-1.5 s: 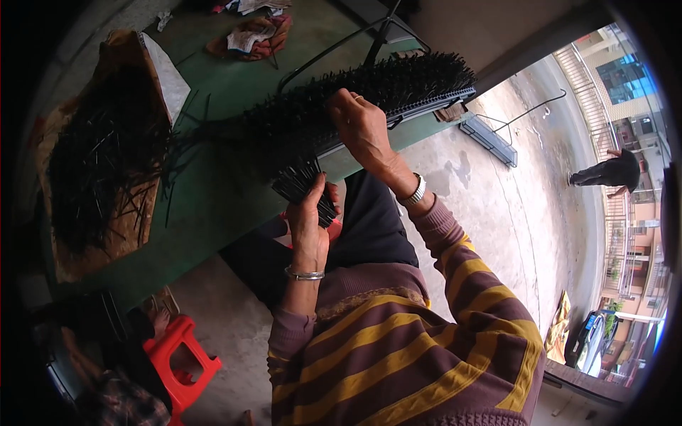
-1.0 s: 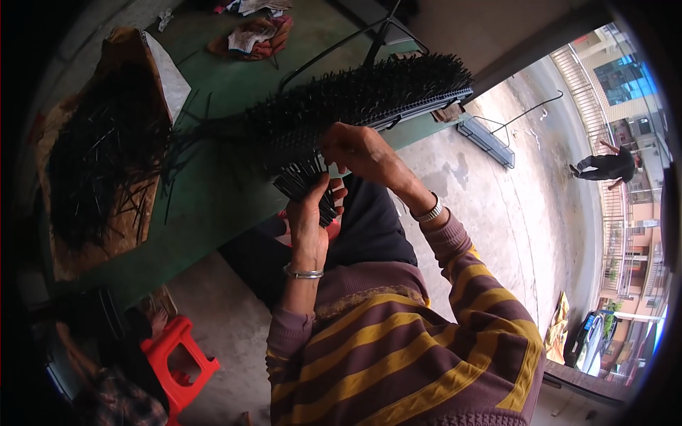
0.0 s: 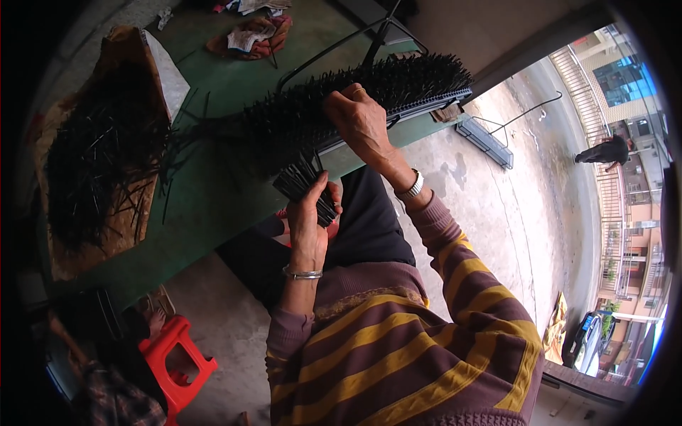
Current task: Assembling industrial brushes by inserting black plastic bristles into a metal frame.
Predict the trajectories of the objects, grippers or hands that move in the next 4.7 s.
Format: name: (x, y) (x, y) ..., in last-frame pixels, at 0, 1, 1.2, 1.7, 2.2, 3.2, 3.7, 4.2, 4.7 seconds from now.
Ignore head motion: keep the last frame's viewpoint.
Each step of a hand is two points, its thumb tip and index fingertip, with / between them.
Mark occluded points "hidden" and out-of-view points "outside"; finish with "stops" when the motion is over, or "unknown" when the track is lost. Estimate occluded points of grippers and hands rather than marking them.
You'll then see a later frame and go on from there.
left hand: (324, 171)/(328, 185) (322, 175)/(328, 184) (325, 174)/(330, 183) (329, 176)/(331, 181) (308, 167)/(312, 167) (317, 173)/(321, 183) (323, 178)/(325, 181) (310, 166)/(312, 168) (311, 166)/(313, 165)
right hand: (334, 105)/(331, 104) (350, 106)/(348, 101) (344, 105)/(342, 102) (329, 155)/(324, 149) (338, 100)/(335, 95) (326, 120)/(321, 110) (327, 154)/(322, 153) (355, 118)/(354, 118) (345, 113)/(343, 112)

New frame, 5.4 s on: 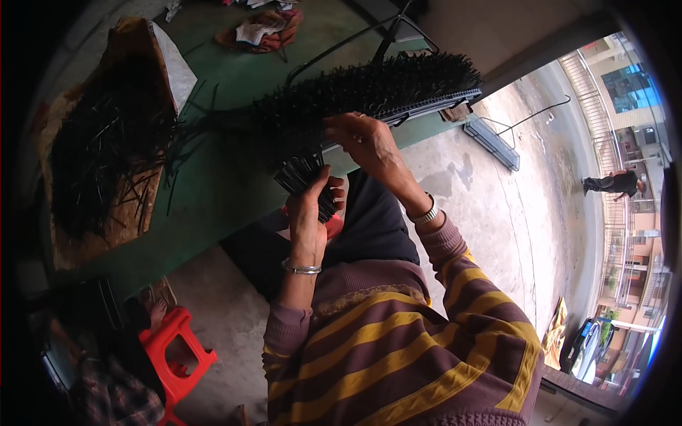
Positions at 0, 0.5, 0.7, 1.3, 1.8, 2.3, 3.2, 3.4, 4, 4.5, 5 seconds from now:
left hand: (324, 167)/(329, 172) (321, 166)/(326, 166) (314, 155)/(319, 156) (317, 165)/(323, 163) (317, 167)/(321, 168) (321, 171)/(323, 176) (324, 171)/(323, 175) (321, 170)/(325, 172) (336, 176)/(340, 173) (315, 164)/(318, 165) (312, 164)/(316, 167)
right hand: (331, 135)/(327, 122) (356, 138)/(356, 136) (356, 115)/(359, 113) (342, 104)/(343, 103) (344, 104)/(343, 103) (339, 94)/(340, 96) (326, 104)/(329, 105) (330, 111)/(325, 101) (342, 154)/(337, 154) (357, 118)/(356, 119) (338, 103)/(337, 101)

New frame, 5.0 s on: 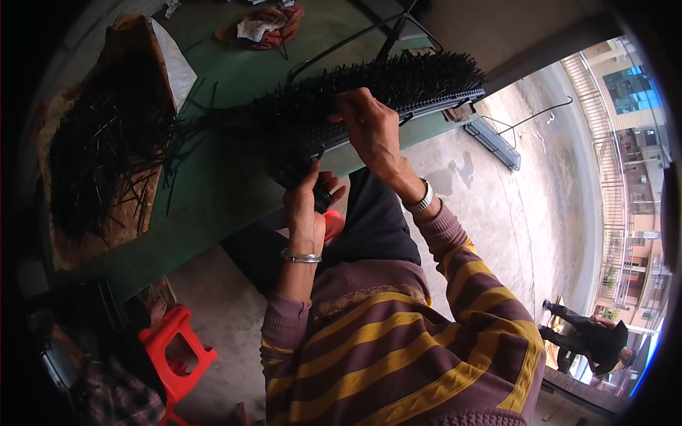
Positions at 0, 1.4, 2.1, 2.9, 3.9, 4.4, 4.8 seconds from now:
bundle of black plastic bristles: (300, 178) (307, 185) (311, 186) (312, 187) (314, 188) stops
left hand: (314, 163)/(318, 166) (326, 174)/(329, 180) (328, 172)/(335, 177) (332, 175)/(338, 179) (334, 177)/(338, 179) (335, 175)/(339, 179) (340, 176)/(343, 177)
right hand: (343, 102)/(342, 100) (332, 143)/(326, 141) (353, 98)/(352, 94) (350, 95)/(348, 92) (350, 149)/(344, 147) (355, 98)/(352, 94) (348, 101)/(341, 97)

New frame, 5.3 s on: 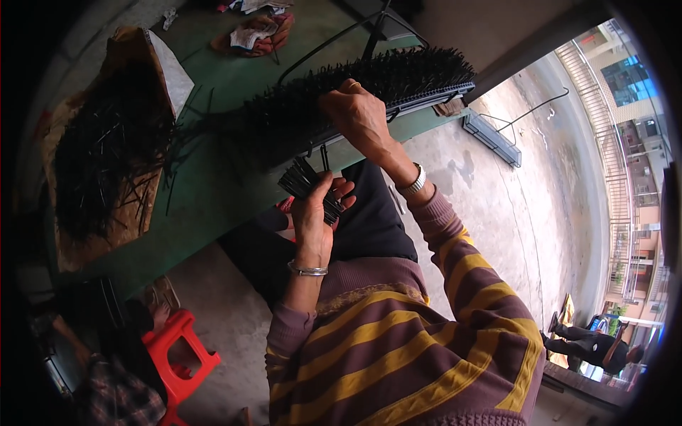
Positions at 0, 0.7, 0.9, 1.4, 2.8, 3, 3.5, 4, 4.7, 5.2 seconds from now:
bundle of black plastic bristles: (307, 185) (304, 185) (310, 184) (309, 183) (309, 186) (305, 187) (288, 192) stops
left hand: (327, 173)/(330, 174) (323, 170)/(325, 172) (330, 173)/(333, 175) (330, 171)/(333, 174) (326, 175)/(333, 177) (327, 179)/(330, 179) (302, 177)/(308, 172) (306, 176)/(312, 171) (300, 174)/(310, 172) (302, 172)/(310, 171)
right hand: (332, 108)/(324, 103) (355, 109)/(357, 105) (349, 103)/(350, 100) (337, 142)/(336, 140) (338, 127)/(336, 122) (324, 160)/(322, 158) (334, 116)/(336, 117) (317, 101)/(320, 101) (304, 108)/(303, 105) (302, 111)/(298, 108)

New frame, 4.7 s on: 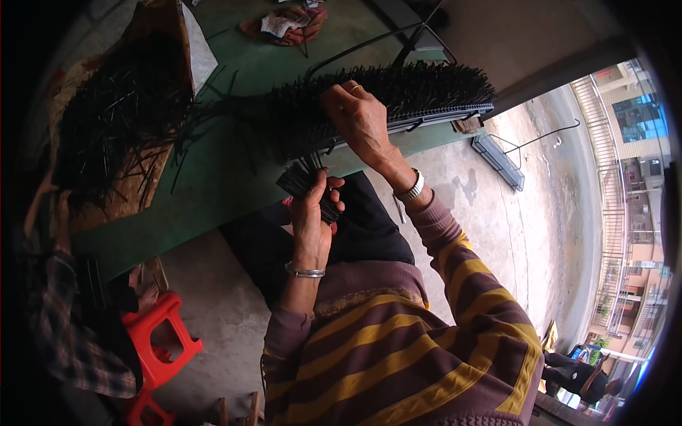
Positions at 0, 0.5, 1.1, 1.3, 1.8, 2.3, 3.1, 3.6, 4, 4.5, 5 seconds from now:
left hand: (320, 170)/(329, 170) (322, 168)/(329, 169) (326, 170)/(332, 170) (337, 175)/(343, 175) (328, 171)/(330, 167) (325, 172)/(336, 170) (327, 173)/(338, 174) stops
right hand: (333, 104)/(332, 101) (329, 107)/(326, 104) (332, 144)/(331, 135) (340, 147)/(338, 148) (375, 112)/(376, 109) (365, 112)/(364, 111) (366, 102)/(366, 104) (348, 105)/(349, 108) (349, 109)/(346, 108) (346, 115)/(342, 110) (354, 116)/(351, 115)

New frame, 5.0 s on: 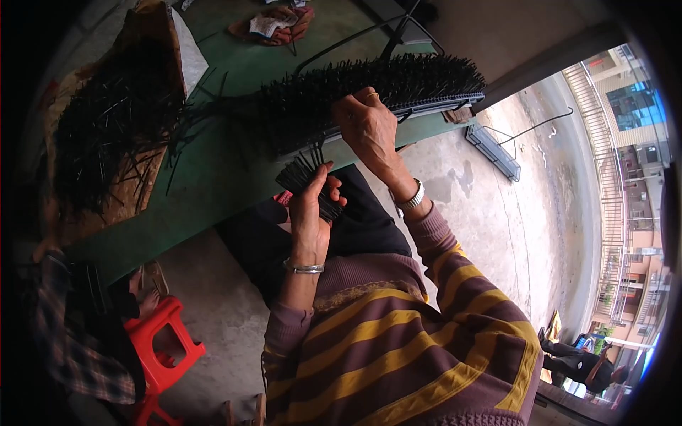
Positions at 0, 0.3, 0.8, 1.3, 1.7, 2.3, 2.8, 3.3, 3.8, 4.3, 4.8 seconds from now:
bundle of black plastic bristles: (304, 179) (304, 179) (304, 176) (308, 177) (293, 179) (298, 177) (303, 180) (302, 182) (300, 181) (276, 189) (273, 186)
left hand: (321, 166)/(331, 166) (321, 166)/(331, 166) (323, 165)/(334, 165) (328, 167)/(337, 167) (306, 161)/(315, 157) (315, 163)/(327, 162) (321, 166)/(331, 163) (319, 168)/(334, 169) (318, 169)/(329, 167) (285, 174)/(291, 164) (284, 169)/(298, 170)
right hand: (342, 110)/(338, 109) (343, 113)/(336, 106) (343, 113)/(336, 103) (333, 143)/(328, 140) (355, 107)/(352, 105) (351, 103)/(350, 103) (339, 111)/(338, 109) (331, 108)/(330, 108) (328, 124)/(323, 110) (298, 98)/(297, 93) (284, 105)/(281, 102)

